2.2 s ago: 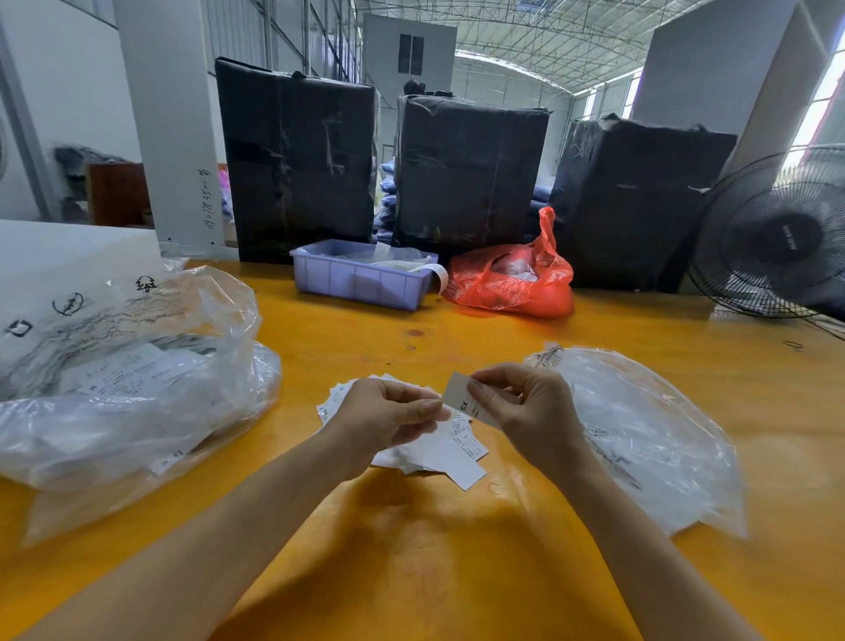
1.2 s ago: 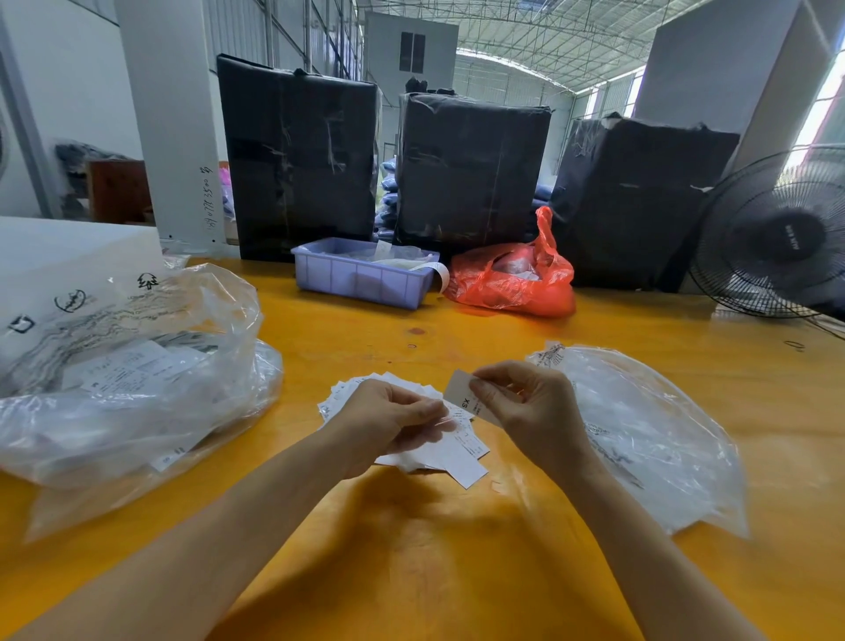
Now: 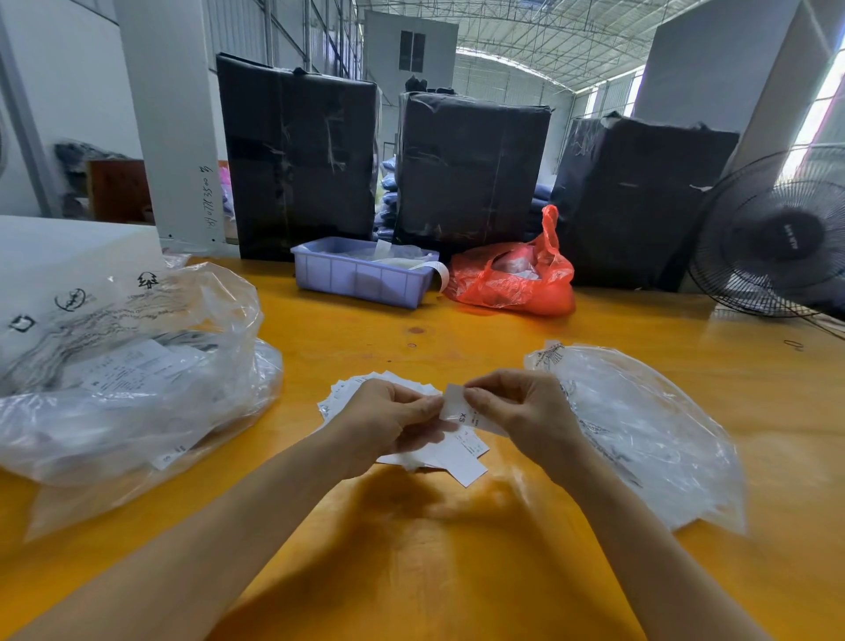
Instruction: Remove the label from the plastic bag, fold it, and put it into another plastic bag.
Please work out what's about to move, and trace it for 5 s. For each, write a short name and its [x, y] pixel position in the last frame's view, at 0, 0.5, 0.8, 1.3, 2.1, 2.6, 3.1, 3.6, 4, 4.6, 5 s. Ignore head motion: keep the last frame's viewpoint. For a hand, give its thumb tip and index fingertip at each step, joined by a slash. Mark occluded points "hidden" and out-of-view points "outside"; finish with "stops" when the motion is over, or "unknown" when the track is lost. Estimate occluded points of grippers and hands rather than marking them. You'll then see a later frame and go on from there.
white printed label: [465, 410] [467, 400] [466, 402] [463, 404] [467, 404] [452, 423] [463, 404] [469, 401] [462, 407] [460, 413] [457, 427]
right hand: [464, 392]/[460, 393] [469, 386]/[465, 384] [469, 387]/[465, 384] [468, 387]/[462, 386] [470, 387]/[464, 388] [455, 407]/[448, 405] [468, 391]/[473, 375] [467, 388]/[465, 374] [460, 396]/[457, 386] [462, 400]/[455, 390] [455, 410]/[450, 405]

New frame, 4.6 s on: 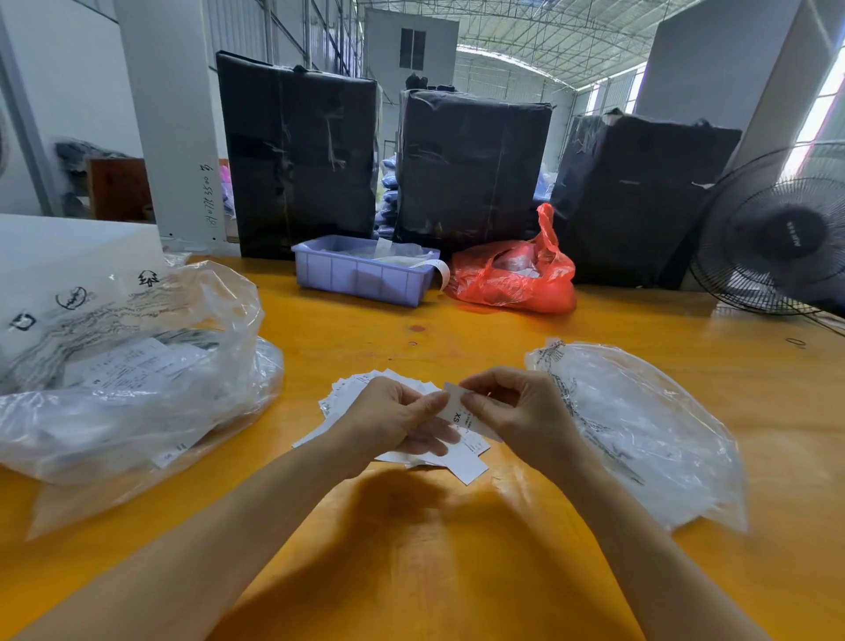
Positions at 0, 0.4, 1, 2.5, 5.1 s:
white printed label: [461, 411] [457, 424] [478, 394] [458, 442] hidden
left hand: [448, 391]/[455, 420] [445, 386]/[448, 418] [445, 407]/[454, 413] [456, 418]/[454, 432] [116, 336]/[102, 327]
right hand: [462, 398]/[456, 387] [455, 407]/[450, 403] [481, 378]/[476, 376] [444, 433]/[452, 393] [593, 419]/[601, 414]

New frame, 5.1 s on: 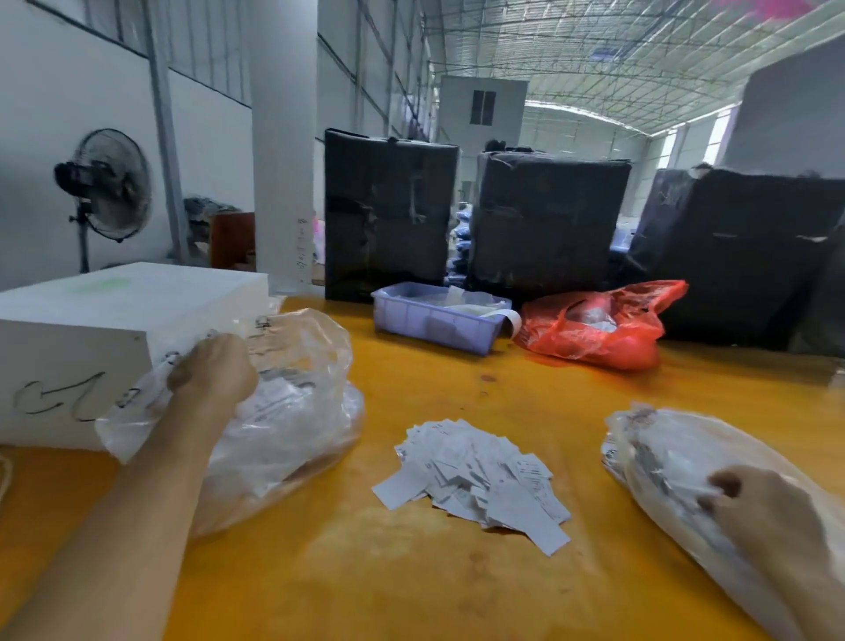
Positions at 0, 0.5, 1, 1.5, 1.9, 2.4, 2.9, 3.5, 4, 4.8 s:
white printed label: [527, 518] [527, 518] [527, 518] [527, 518] [527, 518] [527, 518] [536, 515] [556, 440] [584, 444] [559, 469]
left hand: [237, 372]/[227, 364] [379, 352]/[362, 332] [510, 440]/[504, 424] [548, 425]/[538, 417] [543, 482]/[544, 477] [517, 443]/[511, 446] [494, 444]/[486, 440] [517, 457]/[506, 440] [526, 473]/[519, 448] [532, 485]/[524, 462]
right hand: [696, 500]/[706, 495] [724, 478]/[711, 479] [672, 490]/[700, 505] [651, 413]/[645, 410] [559, 427]/[542, 452] [554, 457]/[561, 461] [536, 510]/[543, 497] [554, 453]/[547, 446] [573, 435]/[570, 432] [554, 457]/[552, 448]

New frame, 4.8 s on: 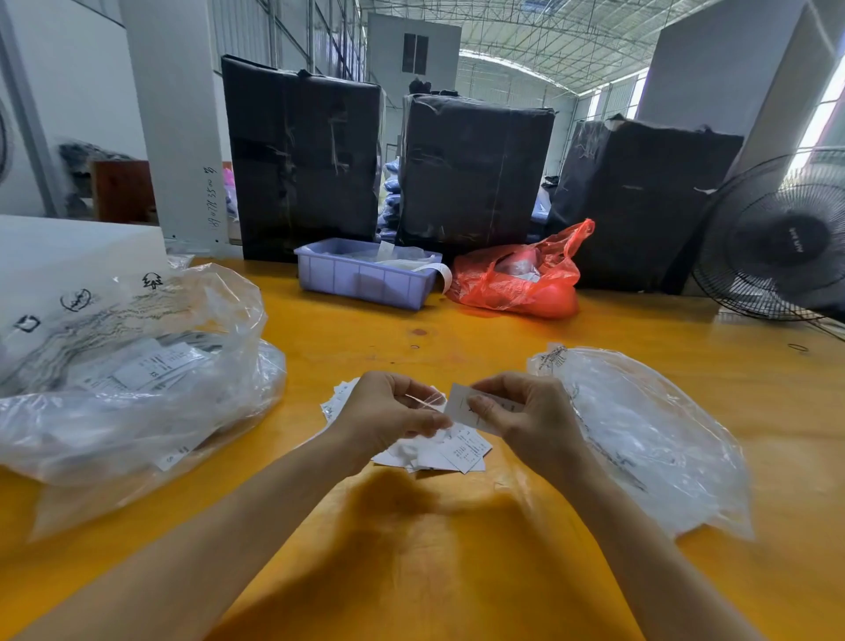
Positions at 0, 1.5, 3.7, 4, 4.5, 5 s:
white printed label: [473, 408] [456, 437] hidden hidden hidden hidden
left hand: [449, 426]/[441, 405] [448, 405]/[456, 413] [319, 267]/[300, 259] [493, 379]/[487, 404] [461, 398]/[452, 402] [407, 366]/[402, 366]
right hand: [470, 398]/[468, 389] [457, 421]/[449, 414] [598, 346]/[597, 354] [475, 374]/[478, 392] [463, 398]/[463, 392] [467, 426]/[477, 403]

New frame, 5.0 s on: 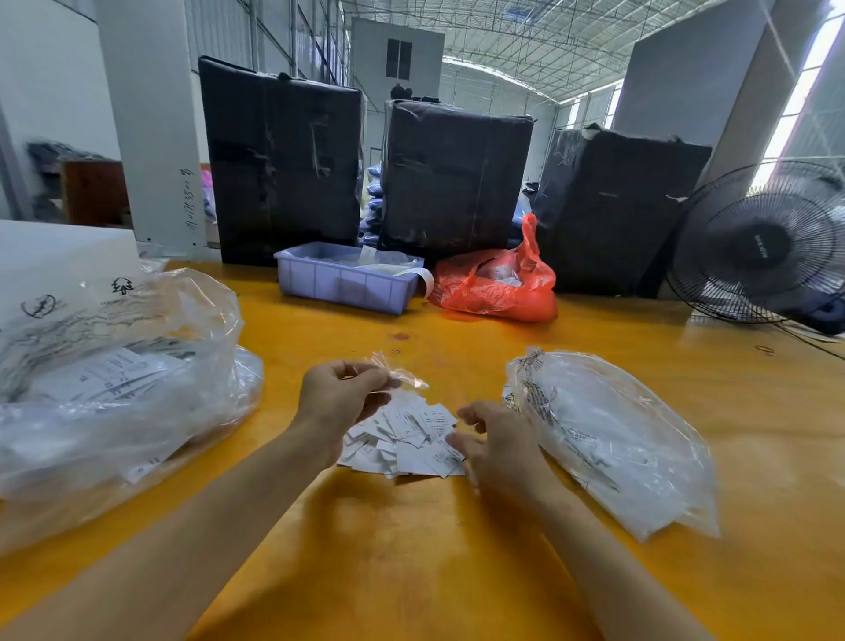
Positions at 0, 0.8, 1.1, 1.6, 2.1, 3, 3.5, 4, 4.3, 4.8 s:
white printed label: [428, 457] [426, 459] [453, 451] [471, 375] [469, 378] [457, 389] [463, 382] [459, 389] stops
left hand: [387, 371]/[381, 371] [414, 400]/[408, 394] [418, 387]/[417, 393] [430, 398]/[432, 405] [439, 401]/[443, 409] [438, 397]/[440, 399] [439, 399]/[440, 404] [439, 402]/[441, 405] stops
right hand: [446, 430]/[457, 407] [440, 471]/[431, 434] [442, 452]/[444, 432] [467, 376]/[473, 377] [458, 379]/[469, 380] [450, 397]/[463, 400] [456, 389]/[472, 391] [454, 394]/[473, 399] stops

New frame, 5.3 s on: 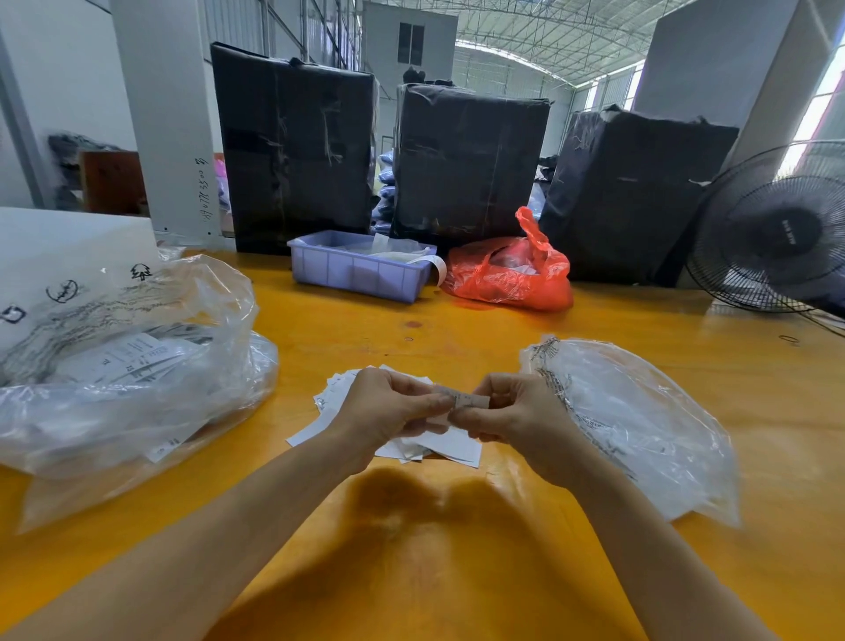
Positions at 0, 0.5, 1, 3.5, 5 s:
white printed label: [462, 402] [437, 424] [433, 395] hidden hidden
left hand: [454, 400]/[450, 400] [449, 387]/[447, 406] [434, 364]/[437, 376] [306, 273]/[288, 257] [456, 378]/[449, 381]
right hand: [451, 420]/[465, 417] [443, 428]/[449, 371] [432, 398]/[447, 346] [618, 333]/[609, 336] [471, 367]/[469, 371]

